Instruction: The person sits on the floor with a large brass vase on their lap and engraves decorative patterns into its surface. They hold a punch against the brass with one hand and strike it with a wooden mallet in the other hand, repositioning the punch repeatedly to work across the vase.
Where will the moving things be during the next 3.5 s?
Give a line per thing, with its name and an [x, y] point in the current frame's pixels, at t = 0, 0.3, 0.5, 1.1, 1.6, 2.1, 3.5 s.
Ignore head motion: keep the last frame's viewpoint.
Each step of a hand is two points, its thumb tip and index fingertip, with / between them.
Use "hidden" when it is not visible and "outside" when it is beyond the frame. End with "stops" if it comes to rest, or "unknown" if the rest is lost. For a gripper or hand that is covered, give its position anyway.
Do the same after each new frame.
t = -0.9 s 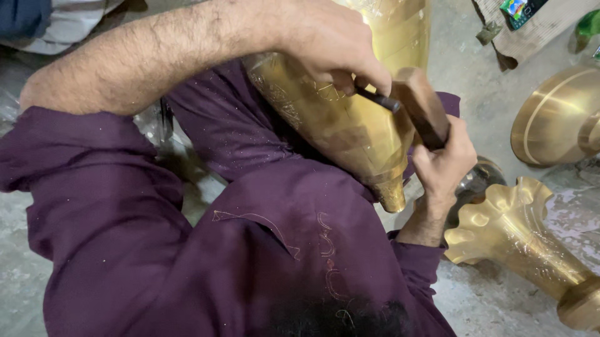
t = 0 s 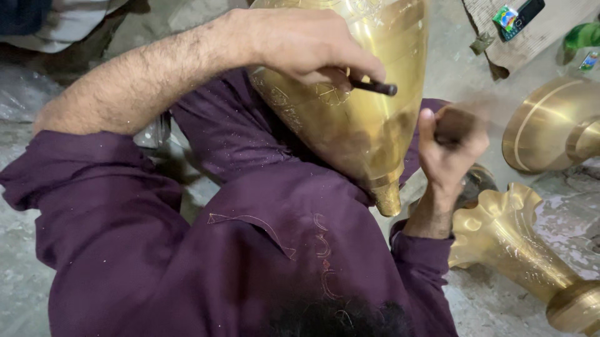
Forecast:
dark metal punch: [371, 86] [360, 66] [347, 51] [298, 59] [361, 69] [372, 89] [337, 58]
wooden mallet: [456, 124] [440, 79] [430, 50] [376, 25] [408, 57] [449, 101] [437, 56]
left hand: [351, 99]/[396, 88] [352, 83]/[392, 57] [355, 71]/[384, 30] [333, 48]/[334, 9] [356, 85]/[390, 61] [349, 98]/[388, 92] [347, 74]/[369, 37]

